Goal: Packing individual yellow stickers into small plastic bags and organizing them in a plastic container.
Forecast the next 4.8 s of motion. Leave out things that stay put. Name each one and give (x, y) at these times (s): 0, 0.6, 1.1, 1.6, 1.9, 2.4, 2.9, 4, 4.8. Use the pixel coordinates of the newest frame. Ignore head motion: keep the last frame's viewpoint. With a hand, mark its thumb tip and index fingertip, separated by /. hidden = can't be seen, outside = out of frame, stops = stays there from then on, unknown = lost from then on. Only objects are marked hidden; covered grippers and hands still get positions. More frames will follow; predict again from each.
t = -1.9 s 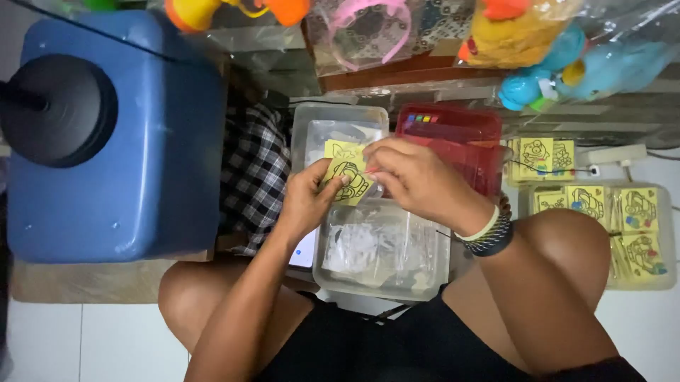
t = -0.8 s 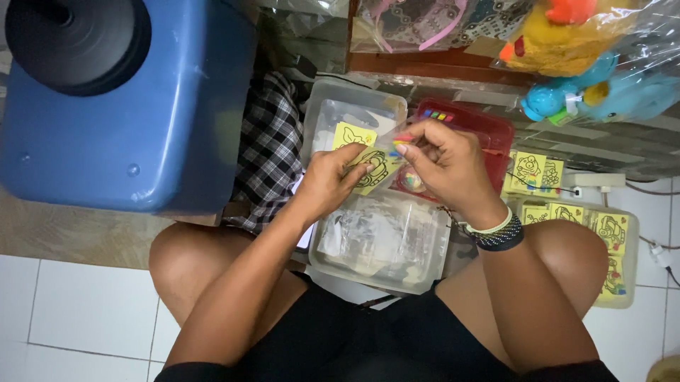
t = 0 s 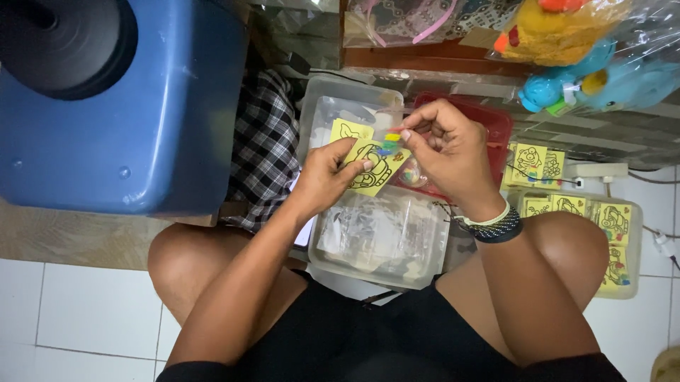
yellow car sticker in clear bag: (375, 167) (370, 164) (369, 154) (374, 168) (375, 167) (382, 165) (369, 153) (374, 165) (373, 162)
strip of colored paints: (389, 144) (385, 161) (385, 156) (380, 186) (371, 183) (384, 189) (372, 175) (384, 192) (380, 183)
left hand: (368, 166)/(369, 158) (366, 162)/(371, 152) (366, 151)/(364, 140) (363, 152)/(366, 142) (360, 148)/(366, 152) (370, 155)/(370, 123) (352, 138)/(353, 116) (354, 142)/(357, 118) (359, 150)/(365, 127)
right hand: (407, 137)/(407, 126) (389, 146)/(392, 147) (404, 136)/(406, 114) (395, 141)/(395, 150) (398, 142)/(400, 152) (410, 120)/(407, 134) (397, 129)/(398, 101) (405, 138)/(402, 121) (397, 140)/(395, 125)

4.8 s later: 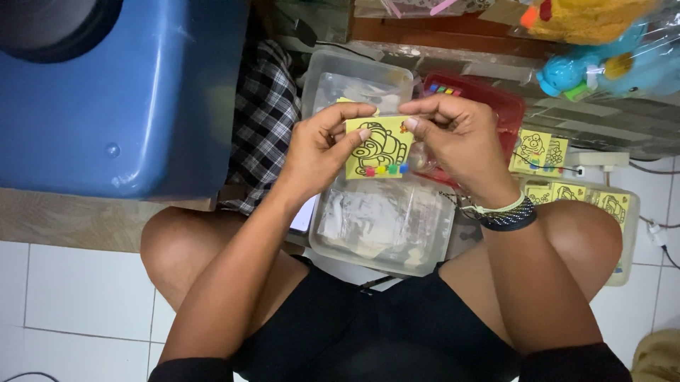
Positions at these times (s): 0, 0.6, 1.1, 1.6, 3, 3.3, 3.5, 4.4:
yellow car sticker in clear bag: (378, 147) (377, 151) (385, 159) (395, 145) (388, 146) (385, 146) (412, 144) (628, 201)
strip of colored paints: (386, 170) (384, 172) (389, 184) (398, 179) (406, 170) (417, 170) (457, 183) (614, 236)
left hand: (364, 135)/(372, 109) (365, 138)/(374, 115) (374, 143)/(384, 116) (384, 169)/(380, 105) (362, 130)/(368, 116) (359, 142)/(358, 128) (351, 159)/(348, 147) (340, 239)/(359, 200)
right hand: (406, 125)/(404, 108) (403, 131)/(397, 118) (424, 140)/(419, 125) (431, 115)/(432, 117) (411, 125)/(416, 117) (413, 129)/(416, 119) (447, 126)/(444, 122) (648, 211)/(652, 206)

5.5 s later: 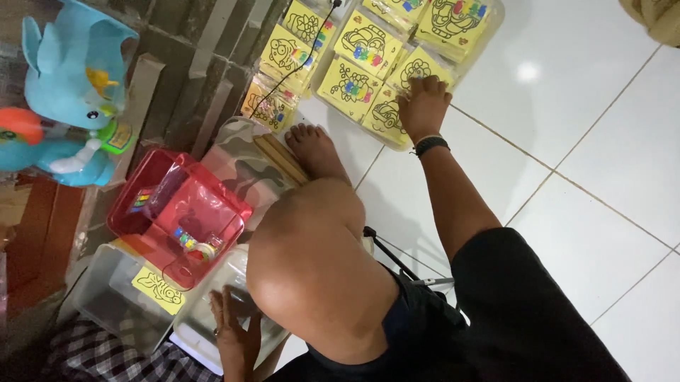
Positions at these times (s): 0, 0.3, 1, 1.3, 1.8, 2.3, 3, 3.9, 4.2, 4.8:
yellow car sticker in clear bag: (394, 115) (389, 112) (244, 210) hidden hidden hidden hidden hidden hidden hidden
small clear plastic bag: hidden hidden (196, 306) outside (43, 346) (98, 345) (95, 342) (83, 343) (113, 333) (91, 346)
left hand: (260, 316)/(226, 289) (257, 309)/(227, 287) (194, 326)/(182, 314) outside outside (97, 367)/(91, 356) (106, 342)/(101, 330) (109, 359)/(94, 322) (158, 350)/(140, 313) (104, 359)/(86, 331)
right hand: (402, 98)/(411, 80) (403, 103)/(410, 78) (110, 101)/(62, 84) outside (45, 297)/(34, 288) (97, 329)/(90, 322) (86, 349)/(40, 329) (74, 354)/(84, 348) (90, 348)/(111, 341) (110, 360)/(90, 352)

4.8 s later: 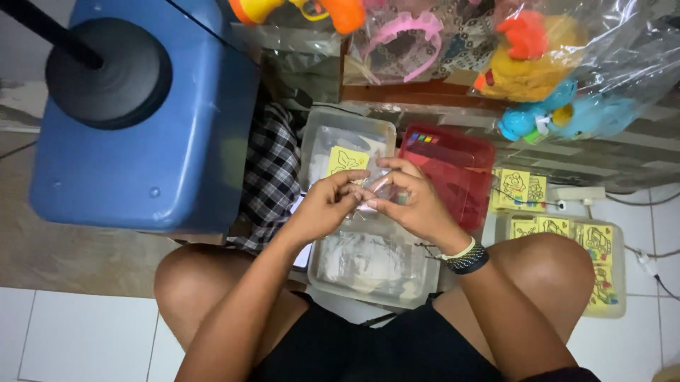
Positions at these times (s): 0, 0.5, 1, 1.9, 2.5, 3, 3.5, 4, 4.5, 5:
small clear plastic bag: (370, 187) (376, 181) (369, 168) (351, 143) (351, 141) (350, 140) (352, 140) (355, 139) stops
left hand: (355, 198)/(368, 174) (358, 205)/(368, 189) (341, 178)/(345, 171) (337, 165)/(341, 157) (329, 166)/(337, 158) (330, 165)/(337, 155) (331, 166)/(337, 155) (338, 163)/(342, 156) (343, 169)/(348, 158) (345, 168)/(346, 158)
right hand: (368, 207)/(371, 190) (381, 192)/(390, 189) (398, 172)/(397, 171) (351, 175)/(364, 170) (366, 202)/(375, 195) (369, 213)/(377, 202) (371, 217)/(377, 203) (367, 208)/(373, 192) (360, 201)/(365, 181) (330, 178)/(338, 155)

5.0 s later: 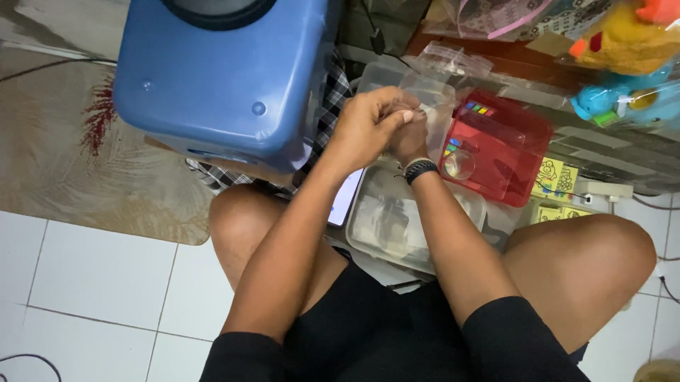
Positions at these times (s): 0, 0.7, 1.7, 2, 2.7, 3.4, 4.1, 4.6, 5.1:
small clear plastic bag: (438, 85) (435, 78) (430, 97) (449, 129) (452, 136) (455, 130) (476, 201) (467, 218) (457, 204)
yellow fish sticker: hidden (390, 138) (571, 84) (545, 80) (486, 104) (467, 122) (458, 206) (452, 223) (444, 207)
left hand: (414, 118)/(415, 108) (408, 111)/(411, 100) (412, 129)/(417, 122) (437, 144)/(439, 141) (435, 152)/(441, 153) (427, 152)/(432, 145) (448, 208)/(446, 205) (430, 222)/(442, 210) (439, 207)/(442, 196)
right hand: (370, 135)/(381, 110) (374, 132)/(377, 109) (597, 94)/(613, 100) (576, 92)/(598, 93) (521, 111)/(529, 100) (511, 115)/(516, 94) (452, 158)/(439, 155) (440, 177)/(442, 158) (443, 167)/(456, 167)

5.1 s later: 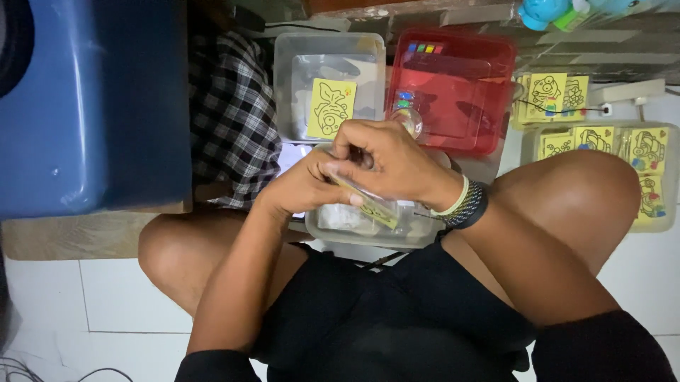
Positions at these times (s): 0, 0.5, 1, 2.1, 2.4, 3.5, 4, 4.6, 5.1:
small clear plastic bag: (368, 199) (348, 130) (336, 161) (327, 115) (317, 112) (329, 111) (321, 111) (334, 116) (353, 137)
yellow fish sticker: (365, 202) (347, 140) (335, 167) (327, 139) (316, 137) (324, 137) (318, 137) (333, 138) (351, 145)
small round clear cup: (405, 123) (405, 123) (405, 123) (405, 123) (405, 123) (436, 96) (453, 117) (453, 117) hidden
strip of colored paints: hidden hidden hidden hidden hidden (379, 125) (392, 118) (374, 103) (358, 95)
left hand: (359, 203)/(363, 190) (338, 147)/(339, 147) (341, 153)/(347, 136) (320, 137)/(322, 126) (311, 136)/(313, 122) (317, 136)/(320, 124) (314, 135)/(313, 132) (322, 138)/(326, 130) (342, 146)/(341, 138)
right hand: (328, 169)/(344, 165) (376, 126)/(370, 94) (355, 152)/(352, 141) (462, 53)/(459, 47) (431, 104)/(425, 90) (447, 100)/(433, 93) (410, 141)/(417, 133) (456, 92)/(448, 81) (405, 107)/(390, 90)

